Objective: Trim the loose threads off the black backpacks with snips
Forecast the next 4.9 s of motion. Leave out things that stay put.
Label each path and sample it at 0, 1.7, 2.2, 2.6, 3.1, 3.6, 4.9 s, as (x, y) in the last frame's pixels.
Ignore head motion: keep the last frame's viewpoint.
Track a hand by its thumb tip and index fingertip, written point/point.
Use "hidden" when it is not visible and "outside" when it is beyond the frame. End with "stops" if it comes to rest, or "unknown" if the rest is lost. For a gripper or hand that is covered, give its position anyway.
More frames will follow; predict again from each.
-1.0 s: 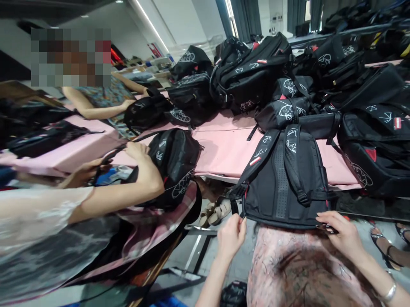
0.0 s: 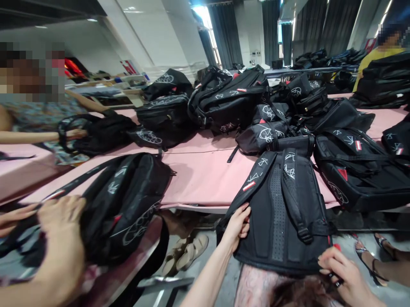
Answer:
black backpack with white scribbles: (284, 213) (280, 203) (282, 200) (277, 192) (282, 187) (278, 191) (275, 194)
thread snips: (335, 277) hidden hidden (333, 213) (315, 167) hidden (293, 219)
left hand: (251, 208)/(250, 204) (283, 173)/(283, 177) unknown
right hand: (334, 275)/(320, 273) (322, 218)/(321, 223) (319, 215)/(316, 207) (322, 208)/(319, 204) (307, 160)/(299, 155) (320, 152)/(321, 149) (275, 232)/(282, 224)

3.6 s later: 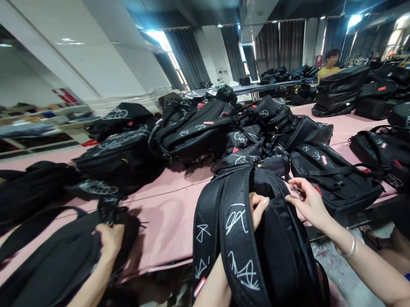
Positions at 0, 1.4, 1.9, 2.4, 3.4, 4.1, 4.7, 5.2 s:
black backpack with white scribbles: (258, 247) (254, 252) (256, 261) (257, 259) (263, 257) (254, 254) (259, 253) (256, 256)
thread snips: hidden (275, 281) (339, 210) (323, 180) (260, 193) (278, 231) (271, 236) (266, 245)
left hand: (266, 201)/(265, 195) (267, 194)/(269, 202) (223, 199)/(229, 199) (216, 193)/(219, 209) (248, 220)/(245, 218) (247, 261)/(253, 258) (259, 280)/(265, 273) (254, 289)/(263, 277)
right hand: (290, 193)/(291, 188) outside/(265, 291) (324, 214)/(317, 211) (310, 182)/(315, 190) (256, 197)/(255, 200) (273, 235)/(275, 230) (271, 236)/(275, 234) (264, 239)/(276, 240)

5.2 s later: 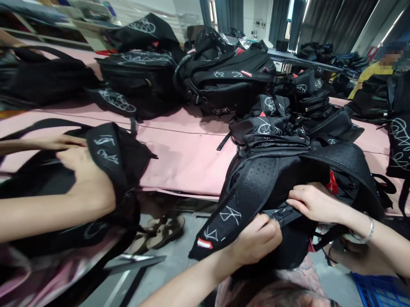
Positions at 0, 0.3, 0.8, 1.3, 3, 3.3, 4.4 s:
thread snips: (286, 207) (286, 207) (293, 192) (293, 194) (299, 237) (297, 236) (298, 187)
left hand: (273, 235)/(278, 230) (274, 238)/(280, 230) (269, 214)/(277, 204) (276, 214)/(280, 220) (283, 203)/(287, 210) (281, 203)/(284, 208) (278, 198)/(278, 202)
right hand: (288, 201)/(296, 207) (286, 193)/(292, 206) (298, 185)/(291, 196) (298, 196)/(300, 198) (290, 222)/(290, 224) (288, 221)/(289, 223) (306, 190)/(304, 189)

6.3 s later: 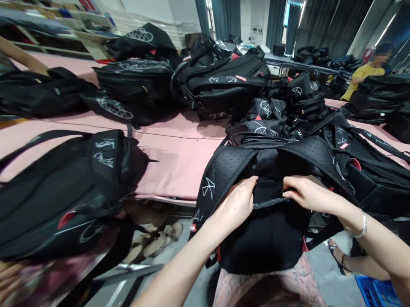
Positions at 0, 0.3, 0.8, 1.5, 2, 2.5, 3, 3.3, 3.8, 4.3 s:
black backpack with white scribbles: (264, 207) (263, 208) (262, 207) (262, 205) (264, 207) (266, 205) (265, 206) (266, 205) (267, 182) (254, 159)
thread snips: (283, 190) (274, 180) (271, 179) (271, 181) (288, 203) (284, 177) (280, 181) (287, 180) (385, 222) (271, 214)
left hand: (250, 190)/(260, 178) (252, 191)/(262, 182) (250, 190)/(260, 181) (251, 189)/(260, 182) (265, 194)/(265, 196) (270, 189)/(269, 194) (267, 190)/(269, 196) (261, 185)/(264, 196) (247, 171)/(260, 169) (191, 149)/(193, 143)
right hand: (285, 194)/(286, 194) (280, 177)/(279, 183) (278, 178)/(276, 183) (274, 186)/(273, 187) (285, 198)/(286, 201) (288, 184)/(284, 176) (286, 178)/(283, 184) (291, 185)/(289, 177) (360, 213)/(346, 208) (274, 209)/(261, 203)

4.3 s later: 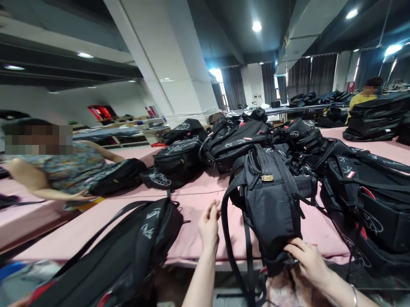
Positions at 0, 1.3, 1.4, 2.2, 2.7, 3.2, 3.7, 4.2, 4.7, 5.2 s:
black backpack with white scribbles: (268, 203) (283, 202) (284, 201) (285, 193) (278, 190) (273, 191) stops
thread snips: (296, 263) (315, 282) (315, 288) (310, 298) (309, 297) (324, 271) (310, 278) (307, 290) (321, 274) (305, 268)
left hand: (217, 206)/(218, 200) (282, 228)/(264, 218) (284, 232)/(264, 220) (292, 267)/(299, 263) (296, 265)/(295, 270) (292, 260)/(293, 255) (291, 265)/(297, 262) (293, 265)/(293, 269) stops
right hand: (298, 256)/(283, 250) (311, 265)/(307, 271) (310, 269)/(307, 277) (307, 279)/(305, 285) (303, 277)/(304, 285) (324, 281)/(320, 268) (308, 273)/(302, 268) (309, 277)/(300, 277) (321, 279)/(318, 272) (310, 274)/(313, 275)

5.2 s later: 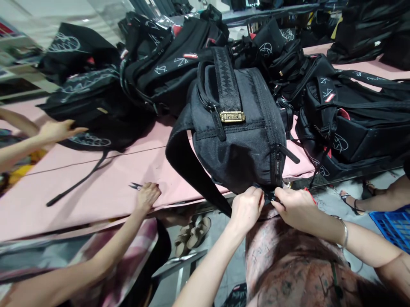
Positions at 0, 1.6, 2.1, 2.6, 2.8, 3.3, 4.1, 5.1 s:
black backpack with white scribbles: (236, 128) (213, 138) (203, 140) (195, 142) (194, 142) (194, 143) (191, 146) (185, 148)
thread snips: (272, 197) hidden hidden (249, 196) (247, 196) (247, 206) (248, 210) (244, 210)
right hand: (276, 201)/(278, 201) (265, 195)/(259, 185) unknown

